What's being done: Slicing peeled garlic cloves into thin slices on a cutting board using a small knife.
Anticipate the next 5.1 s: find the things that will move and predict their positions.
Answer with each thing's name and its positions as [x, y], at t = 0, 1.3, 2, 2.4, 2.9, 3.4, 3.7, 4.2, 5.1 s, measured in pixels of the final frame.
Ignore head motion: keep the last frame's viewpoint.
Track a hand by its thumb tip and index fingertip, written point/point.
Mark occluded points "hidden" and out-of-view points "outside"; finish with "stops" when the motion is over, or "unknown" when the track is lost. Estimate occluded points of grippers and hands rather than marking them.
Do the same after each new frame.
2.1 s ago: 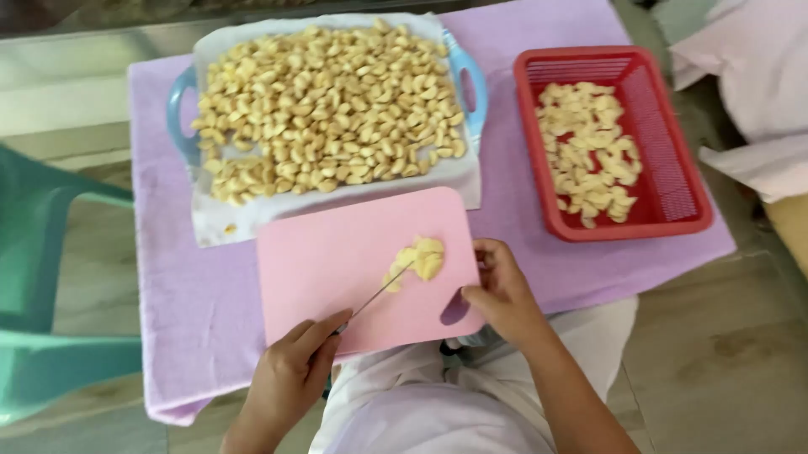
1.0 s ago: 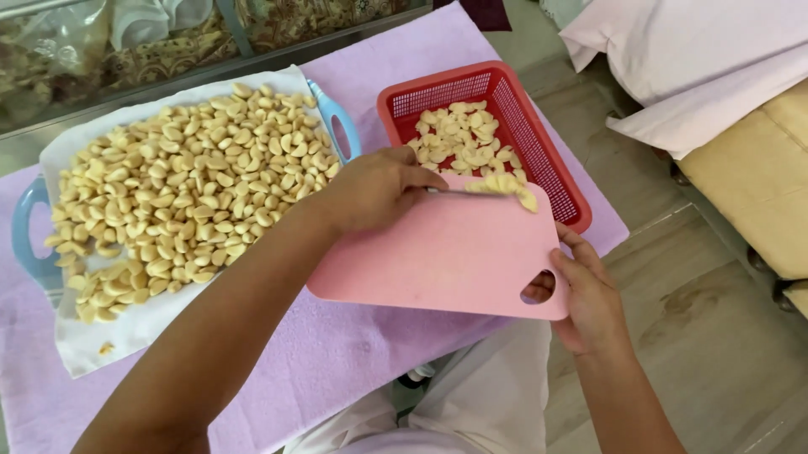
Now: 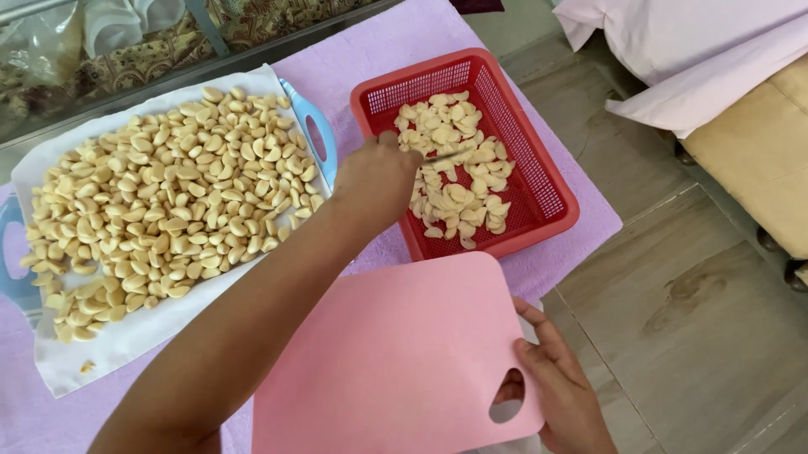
pink cutting board: [394, 359] [374, 375] [359, 378] [336, 385] [292, 360] [285, 358] stops
small black-handled knife: [427, 160] [449, 171] [413, 186] [406, 168] [355, 210] [255, 359] [235, 371] [221, 386] [222, 386]
left hand: [389, 179]/[405, 171] [412, 193]/[429, 180] [380, 206]/[387, 202] [381, 192]/[383, 189] [323, 234]/[338, 208] [232, 400]/[238, 367] [227, 421]/[226, 382] [218, 434]/[208, 398] [219, 433]/[211, 399]
right hand: [518, 340]/[510, 301] [489, 345]/[478, 307] [474, 350]/[464, 310] [429, 349]/[419, 313] [377, 322]/[374, 292] [341, 294]/[336, 267] [281, 203]/[264, 185] [250, 214]/[223, 214] [260, 260]/[231, 237]

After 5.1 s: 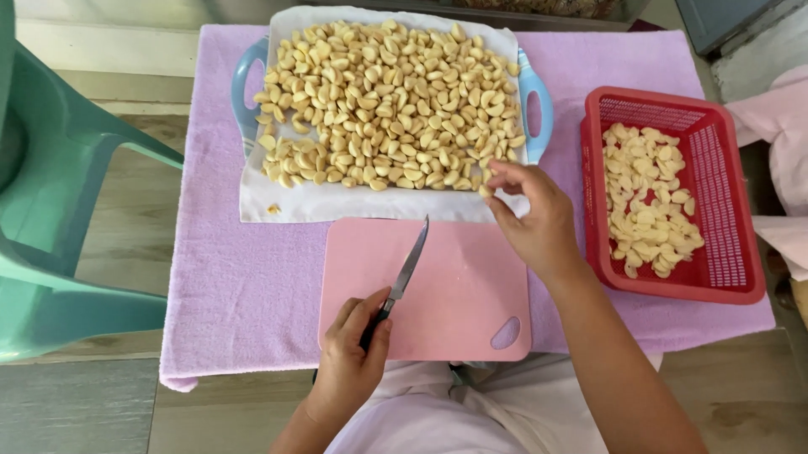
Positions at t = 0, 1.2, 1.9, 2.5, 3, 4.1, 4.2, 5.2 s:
small black-handled knife: [400, 285] [465, 313] stops
peeled garlic clove: [486, 189] [496, 283] stops
left hand: [382, 323]/[387, 291] [439, 364]/[452, 320] [438, 373]/[455, 326] [438, 369]/[457, 325] [440, 362]/[460, 318] [443, 363]/[462, 315] [443, 364]/[461, 316] [437, 365]/[456, 319]
right hand: [487, 196]/[491, 164] [495, 290]/[498, 278] stops

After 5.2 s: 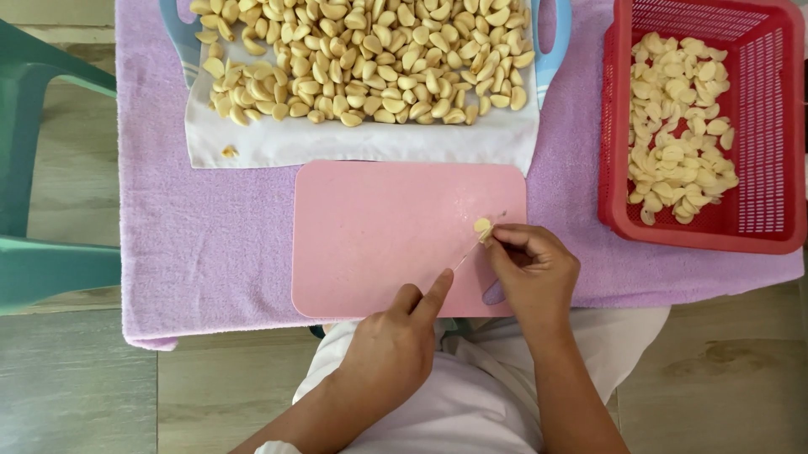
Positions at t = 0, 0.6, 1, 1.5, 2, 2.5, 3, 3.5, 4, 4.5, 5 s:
small black-handled knife: [458, 264] [455, 261] [456, 264] [462, 258] [456, 261] [456, 261] [459, 259] [466, 250] [457, 257] [457, 261] [468, 247]
left hand: [421, 322]/[443, 273] [422, 321]/[441, 272] [424, 326]/[441, 275] [426, 317]/[447, 270] [422, 322]/[441, 275] [423, 323]/[442, 271] [423, 319]/[445, 270] [425, 313]/[455, 258] [423, 318]/[441, 265] [424, 322]/[445, 272] [433, 306]/[457, 254]

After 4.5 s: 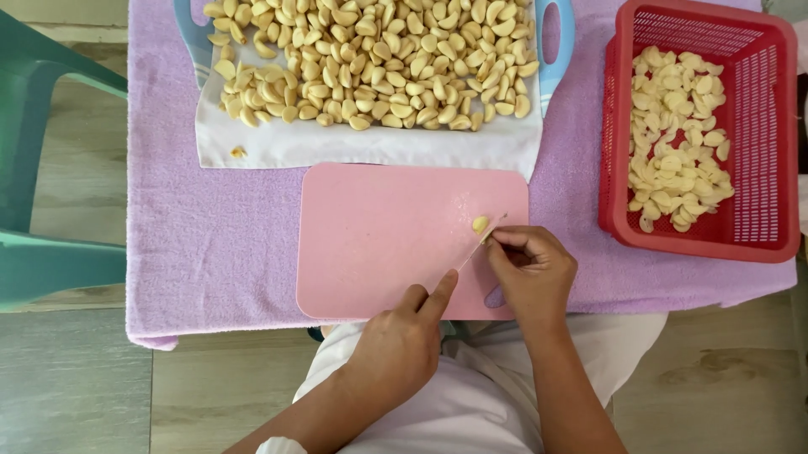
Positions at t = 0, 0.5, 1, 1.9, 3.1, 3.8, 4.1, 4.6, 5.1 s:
small black-handled knife: [461, 264] [471, 249] [457, 260] [466, 260] [460, 269] [472, 253] [457, 267] [456, 261] [440, 271]
peeled garlic clove: [487, 235] [488, 233] [487, 237] [489, 236] [490, 236] [489, 235] [488, 236] [477, 219] hidden
left hand: [427, 323]/[448, 274] [436, 308]/[461, 256] [424, 316]/[444, 269] [432, 321]/[453, 271] [428, 329]/[446, 278] [436, 318]/[462, 261] [421, 326]/[443, 279] [425, 306]/[447, 257] [421, 309]/[442, 284]
right hand: [493, 242]/[493, 233] [492, 239]/[493, 232] [491, 240]/[493, 233] [494, 240]/[493, 234] [496, 242]/[494, 236] [495, 240]/[494, 235] [493, 241]/[493, 235] [476, 218]/[482, 214] [262, 72]/[257, 57]

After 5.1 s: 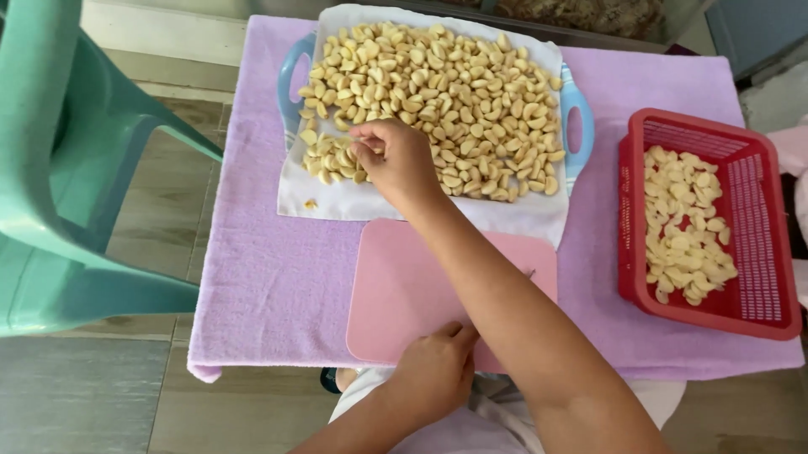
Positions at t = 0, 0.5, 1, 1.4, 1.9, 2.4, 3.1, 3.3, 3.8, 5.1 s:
small black-handled knife: [480, 323] [500, 311] [501, 306] [502, 309] [500, 313] [502, 311] [499, 315] [500, 316] [506, 307] [507, 307]
peeled garlic clove: hidden [559, 181] [568, 219] [538, 284] [528, 292] stops
left hand: [462, 358]/[480, 335] [469, 354]/[490, 309] [469, 349]/[488, 310] [471, 355]/[489, 313] [468, 359]/[487, 319] [466, 359]/[487, 318] [463, 369]/[487, 325] [464, 367]/[488, 325] [468, 359]/[494, 315] [472, 362]/[494, 317]
right hand: [352, 145]/[350, 133] [558, 192]/[555, 172] [565, 228]/[577, 218] [547, 300]/[538, 286] [530, 301]/[536, 286] stops

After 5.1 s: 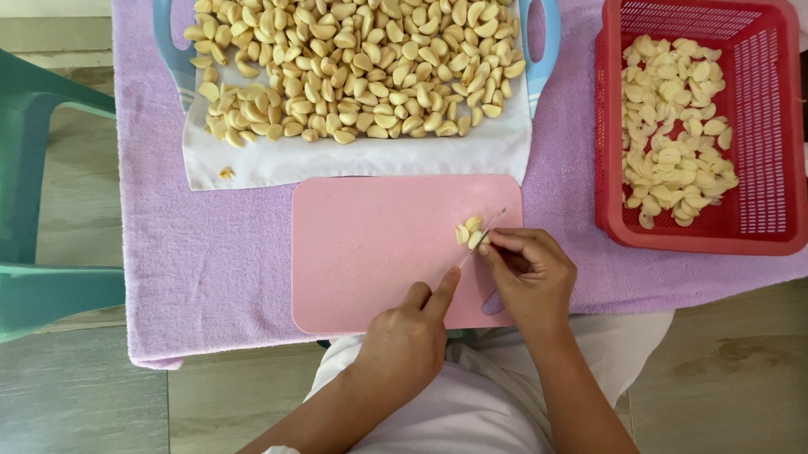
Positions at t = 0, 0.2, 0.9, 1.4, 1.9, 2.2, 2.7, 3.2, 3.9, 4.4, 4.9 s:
left hand: [431, 321]/[450, 272] [424, 331]/[442, 281] [425, 333]/[441, 282] [428, 326]/[447, 277] [421, 330]/[439, 279] [427, 331]/[444, 279] [429, 329]/[447, 279] [421, 334]/[449, 277] [423, 337]/[441, 285] [427, 329]/[448, 278] [420, 333]/[440, 285]

